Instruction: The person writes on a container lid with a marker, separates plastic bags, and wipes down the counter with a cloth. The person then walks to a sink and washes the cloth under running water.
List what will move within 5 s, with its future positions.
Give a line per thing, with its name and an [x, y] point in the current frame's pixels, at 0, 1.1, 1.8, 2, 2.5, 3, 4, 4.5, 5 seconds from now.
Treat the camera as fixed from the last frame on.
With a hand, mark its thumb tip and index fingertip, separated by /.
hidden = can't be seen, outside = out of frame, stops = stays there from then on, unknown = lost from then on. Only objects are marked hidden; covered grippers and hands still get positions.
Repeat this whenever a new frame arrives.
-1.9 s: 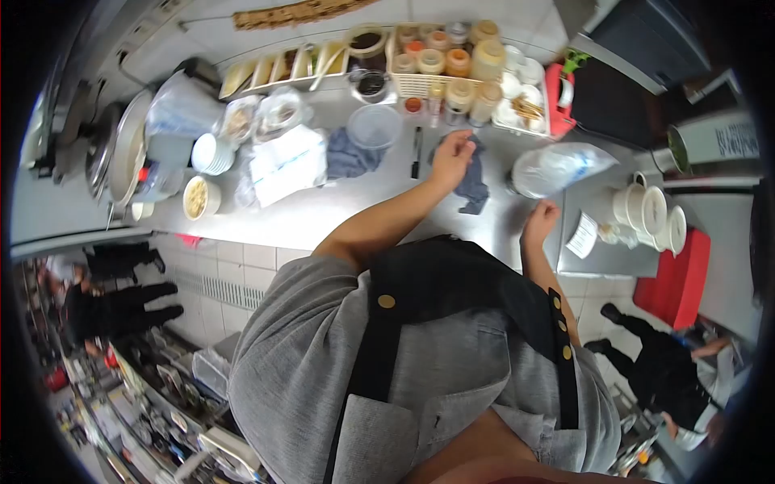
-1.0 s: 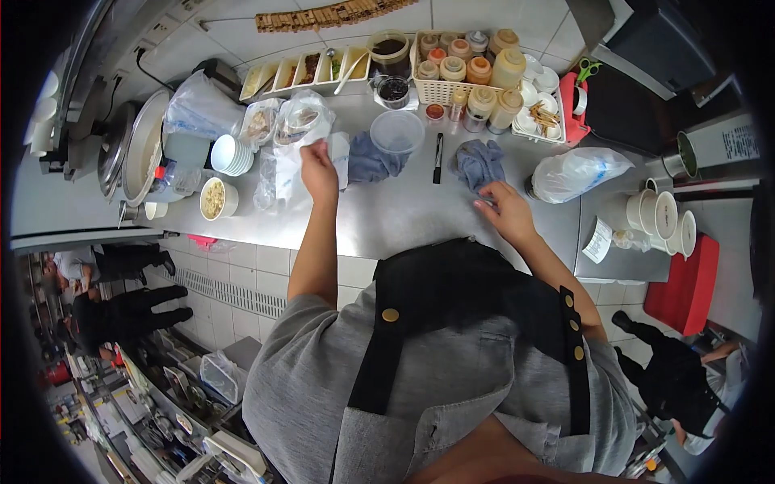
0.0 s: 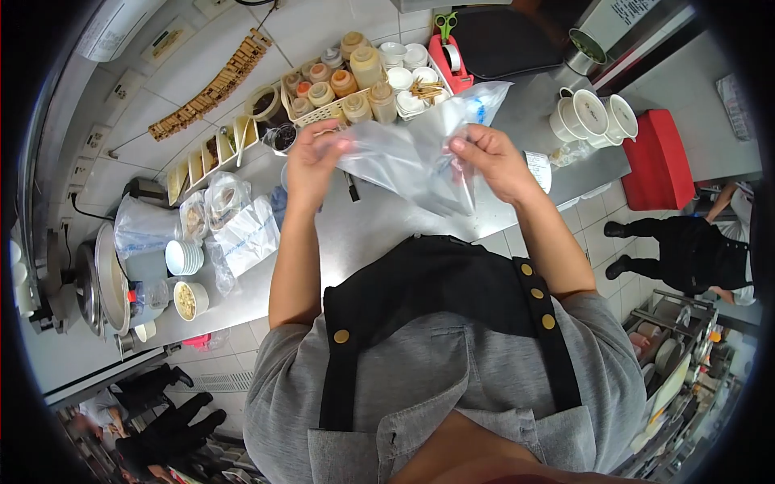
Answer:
clear plastic bag with blue print: [418, 169] [457, 196] [447, 194] [460, 185] [501, 118] [461, 123] hidden hidden hidden
clear plastic bag with blue print: hidden [388, 213] [391, 221] [390, 225] [392, 191] [414, 206] [436, 200] [453, 190] [503, 127]
left hand: [344, 142]/[336, 124] [434, 184]/[447, 150] [436, 183]/[426, 169] [440, 177]/[433, 173] [376, 74]/[432, 87] [436, 146]/[445, 150] [439, 173]/[451, 160] [421, 164]/[411, 172] [384, 78]/[426, 67]
right hand: [452, 144]/[445, 150] [440, 193]/[469, 162] [452, 185]/[457, 175] [494, 159]/[486, 166] [570, 62]/[549, 47] [482, 132]/[471, 127] [446, 179]/[457, 174] [476, 167]/[472, 183] [545, 78]/[516, 55]

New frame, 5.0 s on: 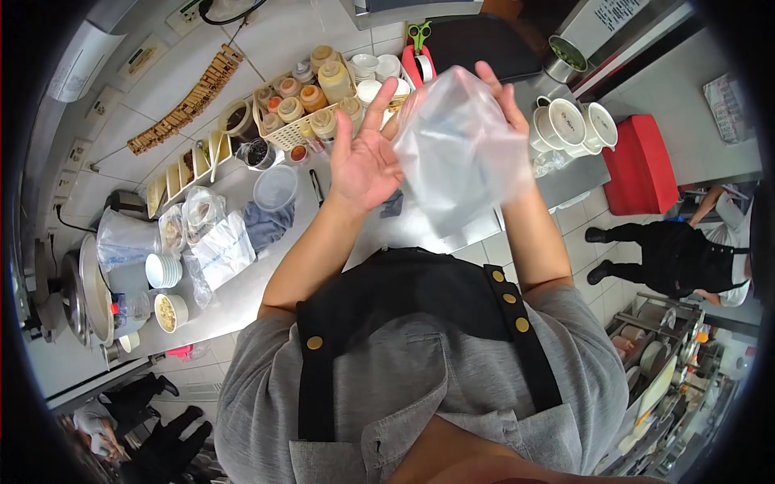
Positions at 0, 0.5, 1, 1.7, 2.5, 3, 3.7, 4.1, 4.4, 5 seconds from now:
clear plastic bag with blue print: [460, 148] [436, 137] hidden hidden hidden hidden hidden hidden hidden hidden
clear plastic bag with blue print: [222, 250] [222, 250] [222, 250] [248, 244] [336, 210] [413, 214] [361, 244] [450, 214] [467, 151] [434, 140]
clear plastic bag with blue print: hidden hidden hidden hidden hidden hidden hidden [374, 257] [386, 243] [400, 227]
left hand: [334, 103]/[382, 86] [401, 153]/[393, 135] [335, 166]/[332, 163] [302, 249]/[293, 246] [286, 174]/[286, 164] [347, 190]/[348, 164] [372, 204]/[368, 200] [412, 244]/[415, 237] [366, 119]/[398, 132] [392, 173]/[387, 170]
right hand: [507, 94]/[477, 70] [444, 149]/[437, 143] [420, 197]/[421, 198] [337, 237]/[314, 199] [377, 177]/[385, 179] [403, 178]/[425, 166] [408, 206]/[406, 209] [474, 172]/[455, 173] [489, 95]/[476, 86] [445, 154]/[441, 142]

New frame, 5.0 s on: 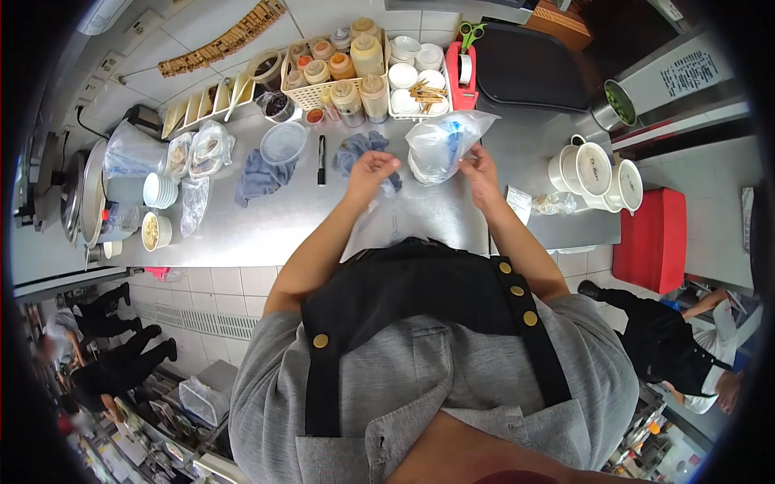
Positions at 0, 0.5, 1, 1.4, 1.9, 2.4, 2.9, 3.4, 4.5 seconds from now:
clear plastic bag with blue print: [385, 218] [394, 223] [408, 241] [446, 245] [469, 211] [445, 146] hidden hidden hidden
crumpled clear plastic bag: [194, 206] [194, 206] [194, 206] [194, 206] [194, 206] [194, 206] [194, 206] [190, 207] [310, 222]
left hand: [394, 162]/[391, 158] [405, 212]/[390, 124] [406, 222]/[428, 186] [439, 231]/[435, 221] [428, 207]/[449, 169] [379, 142]/[413, 135] [328, 153]/[324, 149] [216, 203]/[206, 194] [311, 145]/[345, 142]
right hand: [454, 160]/[454, 147] [408, 212]/[397, 159] [434, 210]/[452, 195] [470, 244]/[464, 214] [538, 157]/[509, 171] [459, 151]/[450, 141] [476, 176]/[474, 171] [409, 211]/[410, 207] [343, 159]/[334, 166]

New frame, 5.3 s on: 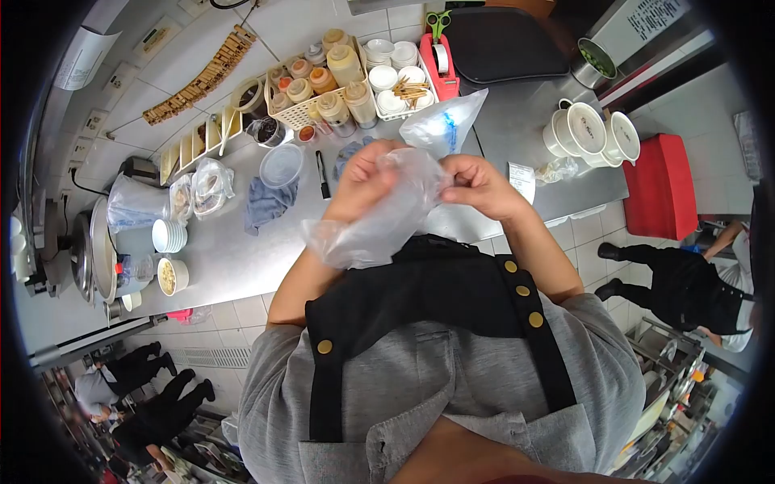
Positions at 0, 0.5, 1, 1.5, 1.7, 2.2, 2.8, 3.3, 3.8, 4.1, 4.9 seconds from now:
upright stack of nested plastic bags: [443, 126] [443, 126] [443, 126] [431, 128] [430, 132] [433, 144] [447, 142] [439, 149] [466, 148] [393, 193] [108, 251]
crumpled clear plastic bag: [381, 212] [424, 108] [430, 130] hidden hidden hidden hidden hidden hidden hidden hidden
left hand: [405, 179]/[406, 165] [361, 118]/[403, 102] [402, 133]/[402, 127] [459, 144]/[400, 98] [455, 158]/[413, 100] [453, 165]/[434, 109] [449, 162]/[432, 119] [453, 180]/[436, 149] [457, 170]/[463, 132] [346, 219]/[352, 200] [98, 256]/[87, 252]
right hand: [442, 197]/[442, 187] [478, 102]/[457, 90] [452, 160]/[449, 143] [423, 152]/[434, 116] [420, 167]/[440, 120] [432, 191]/[427, 156] [438, 170]/[453, 111] [425, 185]/[431, 149] [423, 198]/[429, 170] [388, 203]/[385, 175] [230, 221]/[222, 199]

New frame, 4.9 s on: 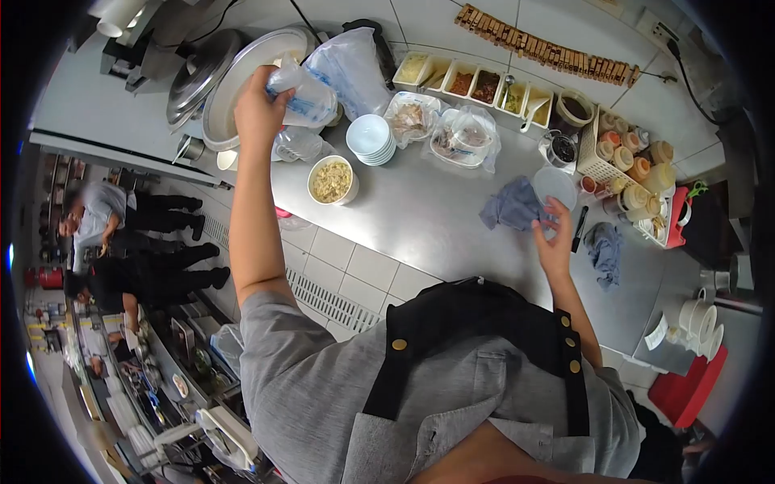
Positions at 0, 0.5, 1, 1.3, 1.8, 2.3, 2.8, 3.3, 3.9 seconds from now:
blue cleaning cloth: [513, 206] [513, 206] [513, 206] [513, 206] [513, 206] [513, 206] [513, 206] [529, 207] [536, 238]
black marker pen: [579, 229] [579, 229] [579, 229] [579, 229] [579, 229] [579, 229] [597, 256] [657, 268] [667, 199]
clear round plastic lid: [555, 188] [555, 188] [553, 185] [574, 231] hidden hidden hidden hidden hidden
upright stack of nested plastic bags: [303, 97] [331, 109] [322, 103] stops
left hand: [289, 91]/[274, 71] [327, 93]/[305, 69] [493, 192]/[501, 150] [583, 228]/[604, 224] unknown
right hand: [535, 224]/[549, 200] [578, 231]/[583, 223] [567, 205]/[568, 195] [609, 246]/[634, 237] [671, 311]/[683, 304] [645, 318]/[648, 314] [615, 275]/[612, 269] [662, 263]/[660, 260] [673, 210]/[675, 200]

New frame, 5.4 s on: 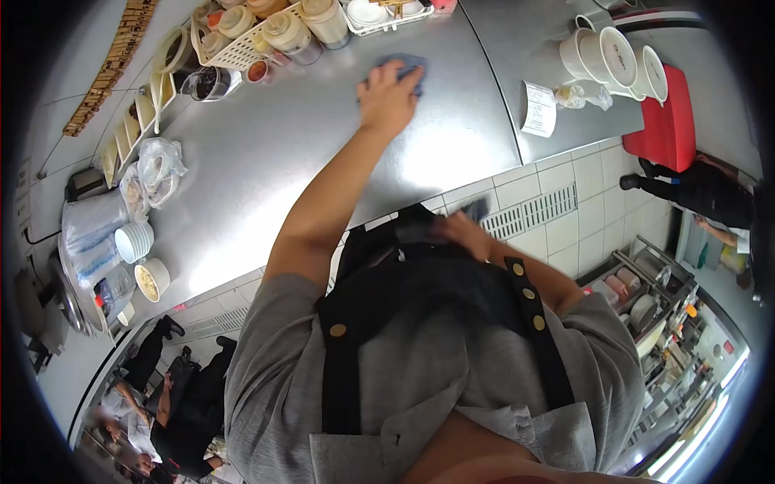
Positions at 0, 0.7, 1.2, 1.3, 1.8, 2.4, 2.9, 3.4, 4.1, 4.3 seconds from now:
blue cleaning cloth: [402, 73] [227, 267] [177, 226] [190, 208] [194, 308] [189, 282] [145, 307] [171, 295] [186, 275] [186, 249]
blue cleaning cloth: [470, 213] [474, 132] [283, 179] [267, 237] [307, 152] [226, 233] [199, 222] [199, 219] [236, 263] [304, 260]
left hand: [411, 95]/[423, 71] [229, 288]/[228, 281] [180, 231]/[165, 229] [189, 215]/[177, 206] [179, 319]/[178, 317] [186, 296]/[176, 293] [142, 315]/[138, 312] [165, 309]/[157, 303] [168, 298]/[162, 287] [185, 276]/[171, 263]
right hand: [450, 231]/[437, 223] [470, 143]/[486, 123] [245, 212]/[236, 202] [246, 280]/[241, 278] [255, 154]/[262, 133] [222, 268]/[208, 262] [186, 257]/[176, 249] [184, 254]/[175, 244] [210, 286]/[199, 280] [279, 287]/[278, 275]

